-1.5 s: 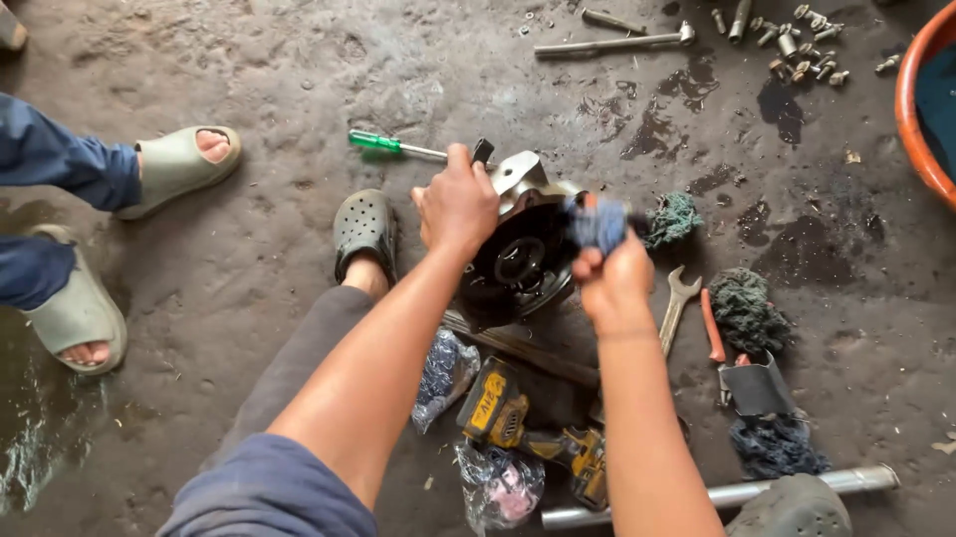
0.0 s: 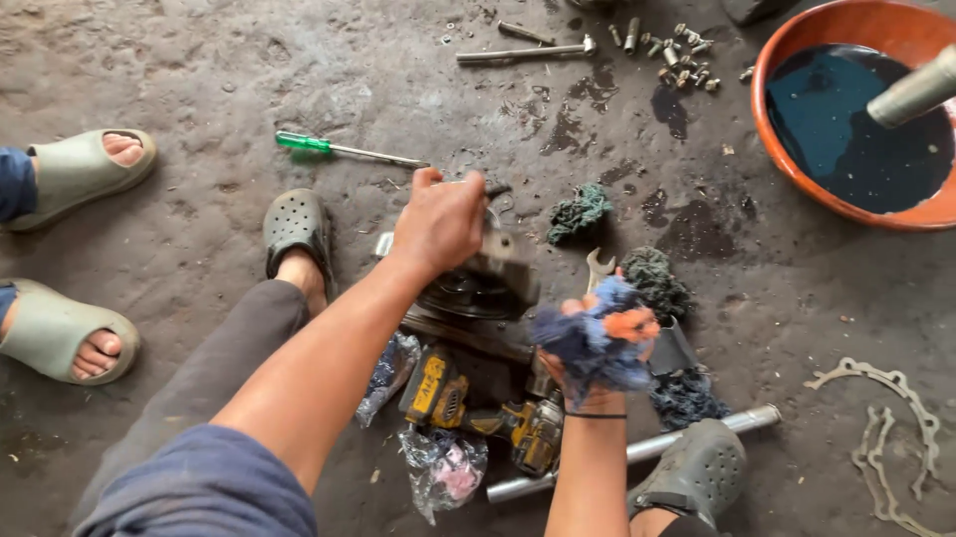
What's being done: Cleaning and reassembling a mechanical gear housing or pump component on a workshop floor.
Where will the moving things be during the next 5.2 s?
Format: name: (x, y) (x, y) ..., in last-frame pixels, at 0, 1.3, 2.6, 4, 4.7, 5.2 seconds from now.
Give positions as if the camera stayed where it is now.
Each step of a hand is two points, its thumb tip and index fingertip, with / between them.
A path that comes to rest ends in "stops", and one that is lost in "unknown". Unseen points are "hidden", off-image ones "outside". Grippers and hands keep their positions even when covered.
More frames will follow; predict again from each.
metal gear housing: (471, 272) (473, 265) (445, 289) (468, 283) stops
blue and orange rag: (597, 337) (556, 234) (490, 228) (577, 156) (498, 260) (623, 316)
small piece of dark sandpaper: (494, 189) (453, 147) (468, 166) stops
left hand: (482, 205)/(472, 202) (449, 165)/(458, 169) (465, 172)/(454, 175) stops
right hand: (650, 293)/(622, 283) (547, 216)/(568, 223) (464, 273)/(472, 264) (565, 171)/(557, 158) (518, 274)/(523, 279) (625, 298)/(595, 288)

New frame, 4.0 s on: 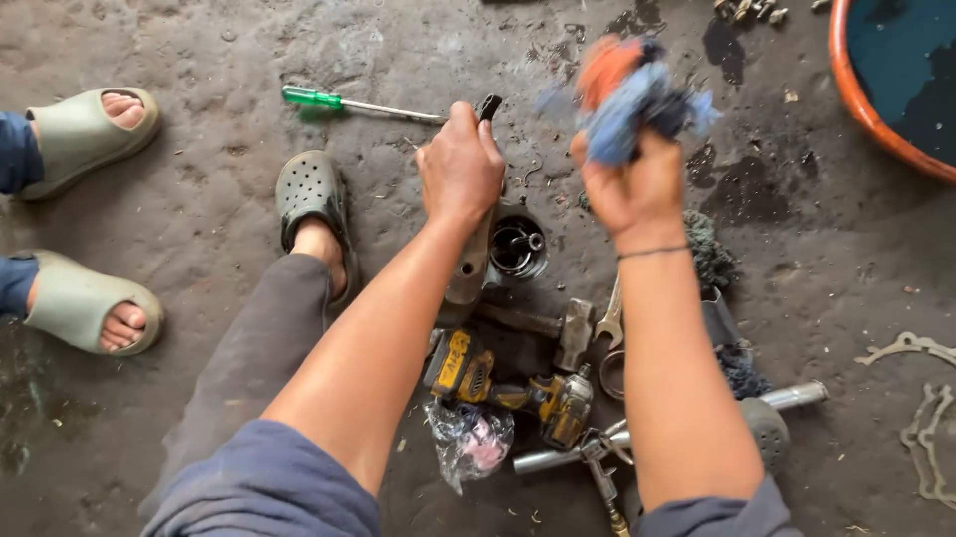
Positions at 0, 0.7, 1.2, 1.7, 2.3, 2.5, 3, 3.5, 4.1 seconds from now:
metal gear housing: (490, 254) (485, 250) (484, 256) (493, 262) (484, 264) (492, 257) (492, 250) (491, 257) (486, 284)
blue and orange rag: (630, 101) (517, 220) (665, 289) (551, 248) (466, 331) (491, 308) (473, 302) (527, 351) (506, 310)
small piece of dark sandpaper: (490, 107) (487, 109) (482, 109) (486, 114) (478, 119) (479, 120) (482, 115) (473, 100) (413, 246)
left hand: (483, 128)/(469, 134) (482, 122)/(470, 129) (478, 126)/(466, 130) (481, 130)/(468, 135) (479, 128)/(463, 133) (478, 132)/(463, 140) (478, 124)/(464, 130) (468, 120)/(455, 128) (402, 259)/(399, 274)
right hand: (613, 121)/(604, 105) (540, 236)/(546, 241) (667, 267)/(634, 257) (547, 251)/(528, 241) (480, 330)/(472, 315) (489, 325)/(496, 309) (469, 311)/(466, 301) (556, 340)/(519, 321) (540, 301)/(512, 293)

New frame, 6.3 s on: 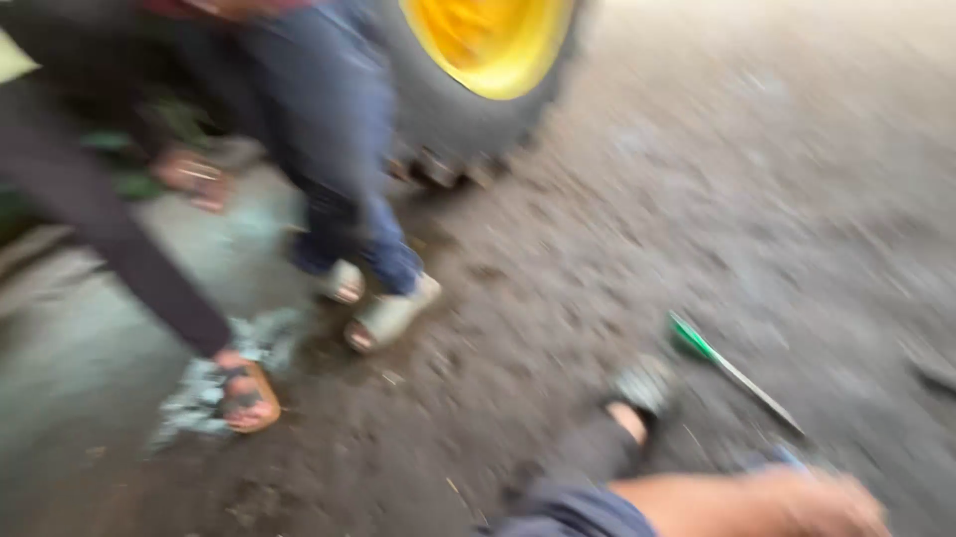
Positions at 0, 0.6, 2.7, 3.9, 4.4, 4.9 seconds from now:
metal gear housing: hidden (789, 530) outside outside outside outside
blue and orange rag: (777, 459) (698, 508) outside (781, 487) stops
left hand: (724, 413)/(747, 396) (749, 487)/(728, 458) outside (820, 497)/(765, 490) (811, 494)/(761, 489) (810, 493)/(757, 484)
right hand: (848, 510)/(847, 520) outside unknown

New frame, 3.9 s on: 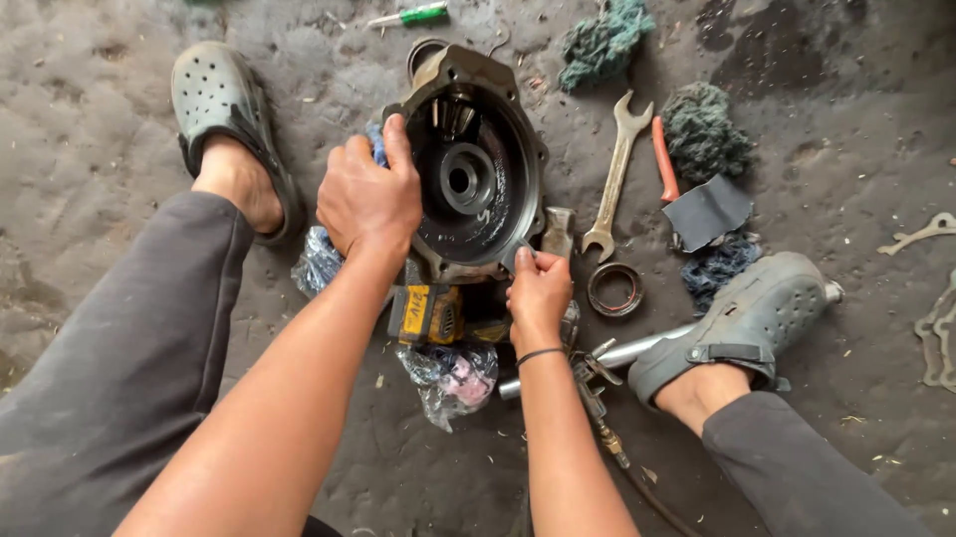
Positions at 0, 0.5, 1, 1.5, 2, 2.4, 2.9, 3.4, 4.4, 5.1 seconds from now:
metal gear housing: (466, 167) (464, 168) (461, 169) (455, 167) (458, 169) (459, 172) (460, 181) (447, 181) (440, 178) (437, 178)
small piece of dark sandpaper: (524, 254) (510, 266) (448, 278) (502, 266) (443, 266) (459, 268) (541, 259) (515, 242) (407, 255) (410, 242)
left hand: (401, 121)/(376, 155) (397, 123)/(374, 157) (395, 124)/(368, 154) (392, 123)/(368, 155) (394, 125)/(368, 156) (394, 125)/(371, 158) (374, 133)/(370, 168) (355, 243)/(366, 254) stops
right hand: (522, 248)/(527, 255) (508, 260)/(523, 270) (484, 264)/(495, 273) (483, 261)/(494, 268) (470, 261)/(480, 271) (471, 262)/(479, 269) (543, 251)/(547, 260) (507, 237)/(508, 216) (395, 244)/(413, 243) (408, 222)/(403, 208)

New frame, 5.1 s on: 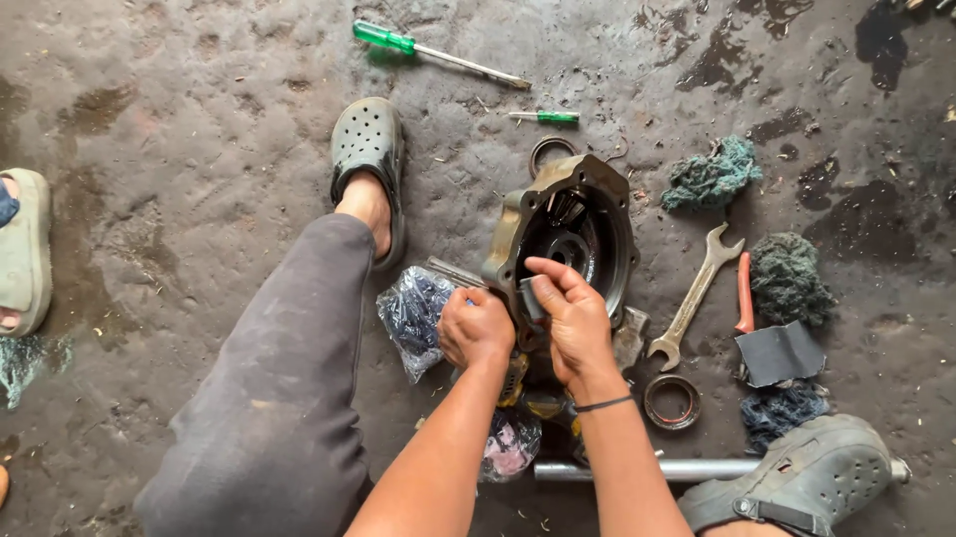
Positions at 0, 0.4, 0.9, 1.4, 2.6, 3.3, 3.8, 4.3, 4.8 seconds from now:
small piece of dark sandpaper: (532, 298) (513, 277) (510, 298) (510, 298) (514, 279) (523, 272) (511, 280) (531, 234) (560, 206)
right hand: (536, 281)/(531, 266) (514, 268)/(515, 263) (521, 275)/(521, 275) (517, 267)/(521, 272) (528, 249)/(534, 263) (538, 235)/(551, 256) (528, 234)/(546, 254) (539, 208)/(553, 224) (564, 189)/(571, 215)

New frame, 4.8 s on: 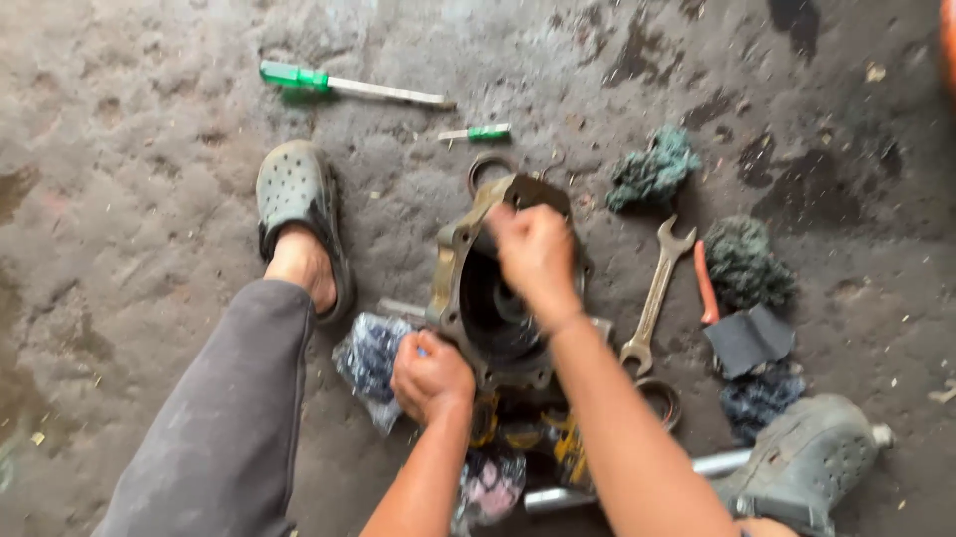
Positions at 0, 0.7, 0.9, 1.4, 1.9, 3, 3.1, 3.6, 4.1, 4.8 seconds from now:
small piece of dark sandpaper: (490, 234) (471, 254) (470, 259) (471, 248) (463, 254) (563, 231) (583, 239) (569, 250) (546, 199) (500, 214)
right hand: (491, 217)/(503, 241) (488, 213)/(501, 238) (489, 218)/(502, 243) (489, 221)/(498, 245) (501, 226)/(498, 238) (543, 227)/(537, 239) (562, 239)/(548, 239) (566, 240)/(551, 221) (545, 200)/(553, 201) (503, 217)/(506, 202)

